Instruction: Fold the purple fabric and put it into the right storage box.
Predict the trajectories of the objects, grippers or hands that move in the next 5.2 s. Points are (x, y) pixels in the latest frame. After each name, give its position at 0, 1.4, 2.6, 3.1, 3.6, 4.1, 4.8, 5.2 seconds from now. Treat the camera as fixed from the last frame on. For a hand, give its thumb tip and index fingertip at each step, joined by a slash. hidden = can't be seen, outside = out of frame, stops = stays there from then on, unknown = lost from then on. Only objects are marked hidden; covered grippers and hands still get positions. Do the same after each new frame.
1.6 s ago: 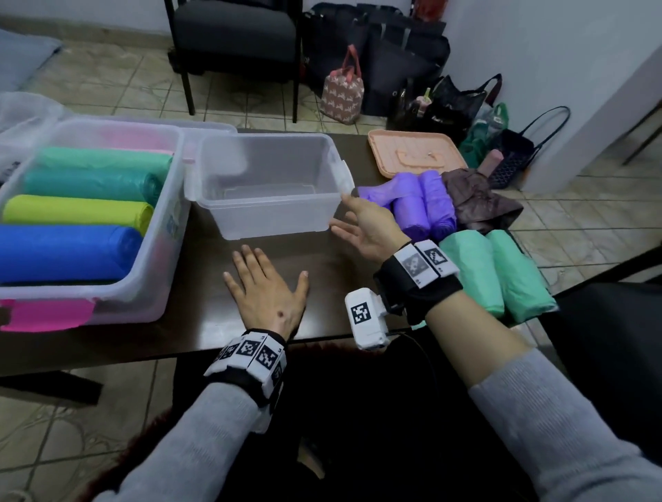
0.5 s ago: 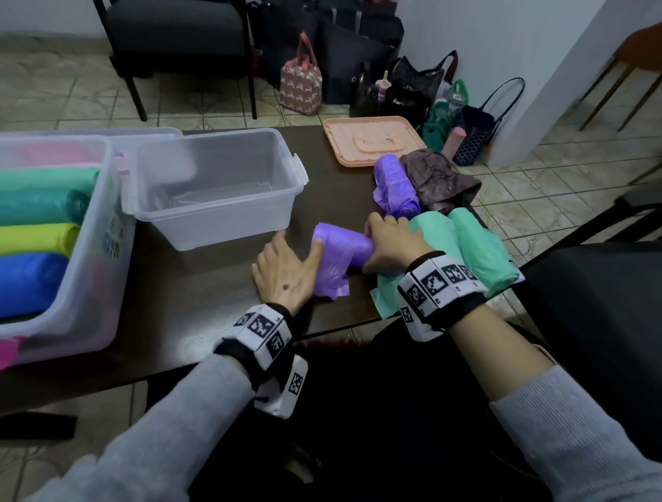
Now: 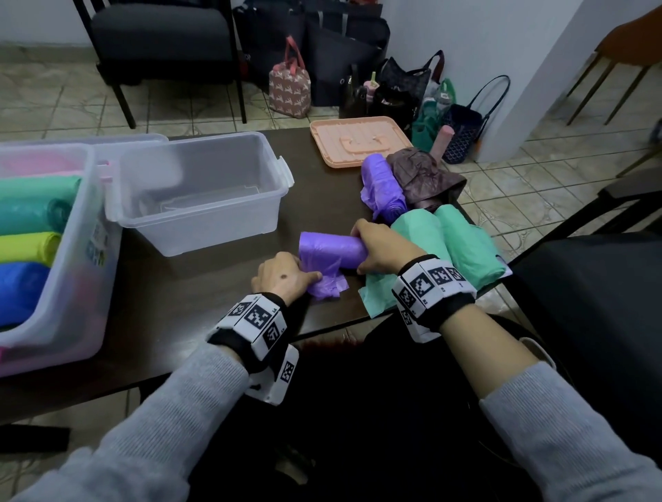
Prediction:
purple fabric roll: (334, 253) (329, 245) (318, 253) (303, 253) (278, 185) (175, 214) (167, 234) (198, 232)
left hand: (322, 272)/(305, 280) (300, 247)/(274, 229) (324, 251)/(321, 240) (281, 203)/(280, 233) (173, 202)/(159, 227) (177, 262)/(150, 246) (178, 265)/(152, 248) (174, 239)/(146, 235)
right hand: (359, 273)/(355, 238) (318, 248)/(333, 222) (329, 278)/(322, 233) (305, 268)/(307, 247) (262, 193)/(272, 177) (184, 233)/(193, 205) (172, 243)/(181, 212) (279, 179)/(285, 167)

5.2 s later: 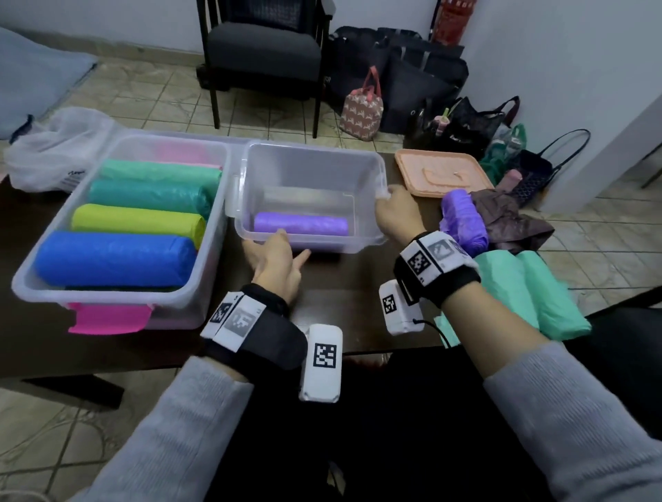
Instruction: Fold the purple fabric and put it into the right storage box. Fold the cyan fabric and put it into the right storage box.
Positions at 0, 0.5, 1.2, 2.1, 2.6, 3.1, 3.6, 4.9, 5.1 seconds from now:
cyan fabric roll: (507, 287) (507, 287) (498, 291) (490, 222) (459, 240) (424, 275) (434, 286) (420, 300) (419, 305)
left hand: (284, 238)/(256, 229) (281, 213)/(257, 218) (409, 295)/(397, 270) (416, 250)/(415, 268) (427, 235)/(423, 236) (429, 259)/(406, 255) (443, 238)/(425, 227) (431, 275)/(420, 242) (431, 277)/(420, 240)
right hand: (381, 200)/(384, 190) (378, 204)/(371, 195) (481, 286)/(518, 276) (487, 199)/(473, 204) (503, 215)/(467, 217) (445, 282)/(446, 266) (427, 331)/(424, 296) (426, 331)/(408, 291) (423, 338)/(409, 306)

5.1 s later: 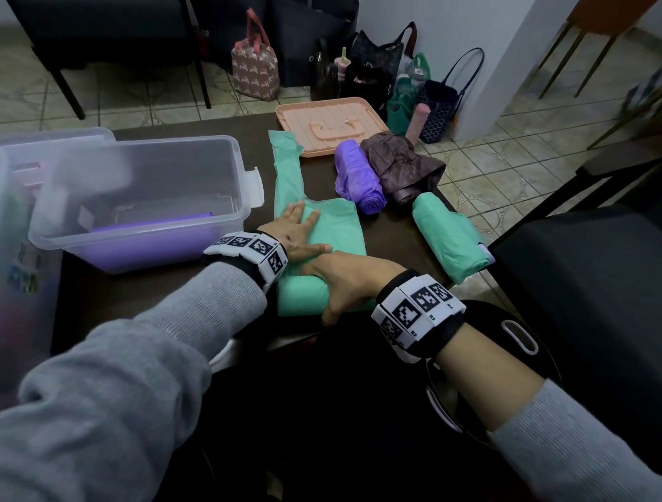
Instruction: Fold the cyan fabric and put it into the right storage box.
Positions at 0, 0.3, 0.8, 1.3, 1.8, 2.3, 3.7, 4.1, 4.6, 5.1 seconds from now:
cyan fabric roll: (316, 285) (314, 292) (310, 294) (315, 284) (315, 278) (314, 266) (315, 273) (328, 267) (315, 260) (318, 276)
left hand: (330, 247)/(315, 208) (330, 247)/(315, 207) (327, 245)/(313, 206) (325, 238)/(308, 194) (287, 278)/(307, 262) (283, 280)/(299, 259) (308, 290)/(303, 267) (295, 272)/(308, 246) (296, 279)/(312, 251) (291, 285)/(307, 256)
right hand: (323, 321)/(305, 289) (325, 326)/(308, 296) (313, 337)/(310, 288) (310, 312)/(310, 273) (310, 284)/(314, 264) (315, 284)/(310, 246) (325, 290)/(319, 261) (323, 280)/(322, 256) (316, 285)/(322, 246) (315, 293)/(317, 270)

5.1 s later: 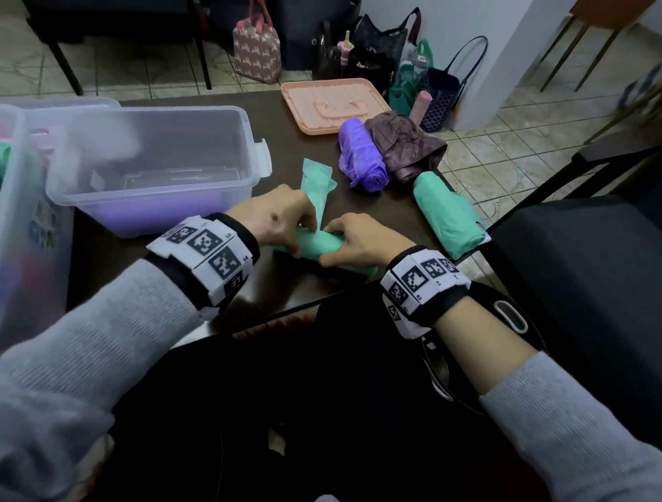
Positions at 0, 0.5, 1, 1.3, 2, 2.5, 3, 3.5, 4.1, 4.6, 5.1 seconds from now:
cyan fabric roll: (323, 245) (315, 239) (331, 233) (319, 225) (322, 238) (315, 241) (309, 251) (235, 137) (144, 182) (146, 181) (158, 183)
small clear plastic storage box: (156, 169) (156, 169) (156, 169) (156, 169) (156, 169) (156, 169) (156, 169) (158, 168) (147, 179) (139, 178) (124, 176)
left hand: (297, 253)/(312, 226) (306, 238)/(318, 221) (302, 241)/(315, 211) (295, 244)/(308, 210) (298, 246)/(306, 215) (296, 245)/(310, 219) (210, 200)/(193, 220) (133, 213)/(113, 211) (140, 248)/(94, 231) (140, 240)/(87, 228) (134, 224)/(87, 220)
right hand: (320, 261)/(321, 241) (320, 253)/(323, 222) (326, 224)/(326, 218) (331, 224)/(328, 205) (321, 248)/(323, 232) (293, 258)/(303, 245) (281, 252)/(294, 251) (187, 130)/(204, 110) (116, 188)/(131, 166) (142, 174)/(124, 154) (207, 111)/(190, 97)

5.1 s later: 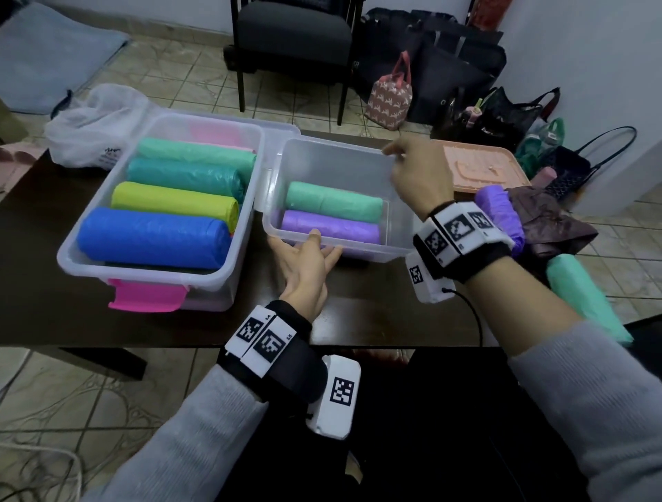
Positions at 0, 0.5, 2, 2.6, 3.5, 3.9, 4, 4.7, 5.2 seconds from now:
cyan fabric roll: (586, 298) (586, 298) (549, 284) (479, 316) (479, 304) (471, 303) (461, 304) (496, 294) (491, 294)
small clear plastic storage box: (341, 200) (347, 202) (375, 204) stops
left hand: (317, 234)/(279, 220) (322, 217)/(286, 214) (424, 269)/(401, 239) (470, 284)/(442, 283) (489, 187)/(472, 170) (482, 231)/(482, 218) (474, 266)/(467, 256) (489, 309)/(476, 281) (488, 318)/(480, 285)
right hand: (396, 159)/(384, 145) (416, 195)/(411, 184) (507, 307)/(521, 281) (459, 332)/(436, 300) (463, 323)/(444, 286) (454, 325)/(438, 283) (454, 326)/(439, 285) (508, 269)/(494, 264) (479, 278)/(478, 259)

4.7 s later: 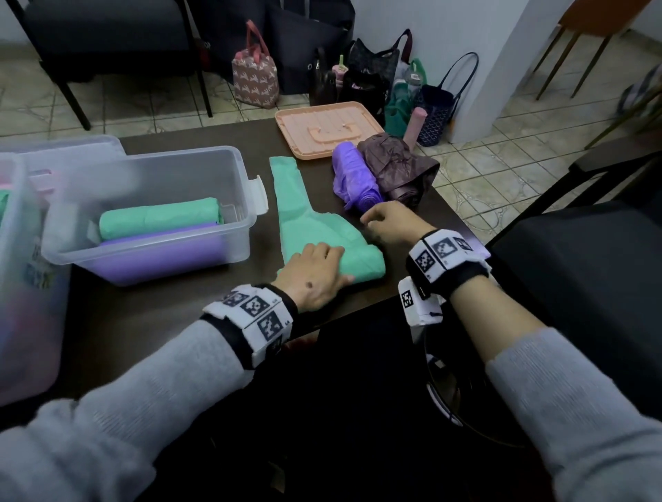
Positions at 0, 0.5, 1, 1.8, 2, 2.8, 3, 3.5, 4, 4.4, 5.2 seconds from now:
cyan fabric roll: (341, 259) (340, 260) (340, 258) (340, 260) (322, 269) (331, 282) (330, 283) (320, 284) (320, 286) (318, 272) (315, 274)
left hand: (353, 272)/(341, 246) (355, 281)/(345, 249) (354, 280)/(344, 253) (348, 267)/(339, 254) (312, 234)/(305, 226) (308, 175)/(305, 176) (295, 177)/(274, 162) (329, 245)/(314, 216) (325, 248)/(313, 213) (326, 239)/(319, 239) (302, 287)/(306, 269)
right hand: (369, 223)/(359, 222) (344, 243)/(337, 224) (358, 221)/(371, 221) (361, 245)/(344, 234) (350, 293)/(337, 251) (344, 309)/(330, 279) (342, 307)/(329, 277) (336, 303)/(326, 271) (336, 302)/(320, 265) (331, 278)/(325, 254) (324, 294)/(320, 253)

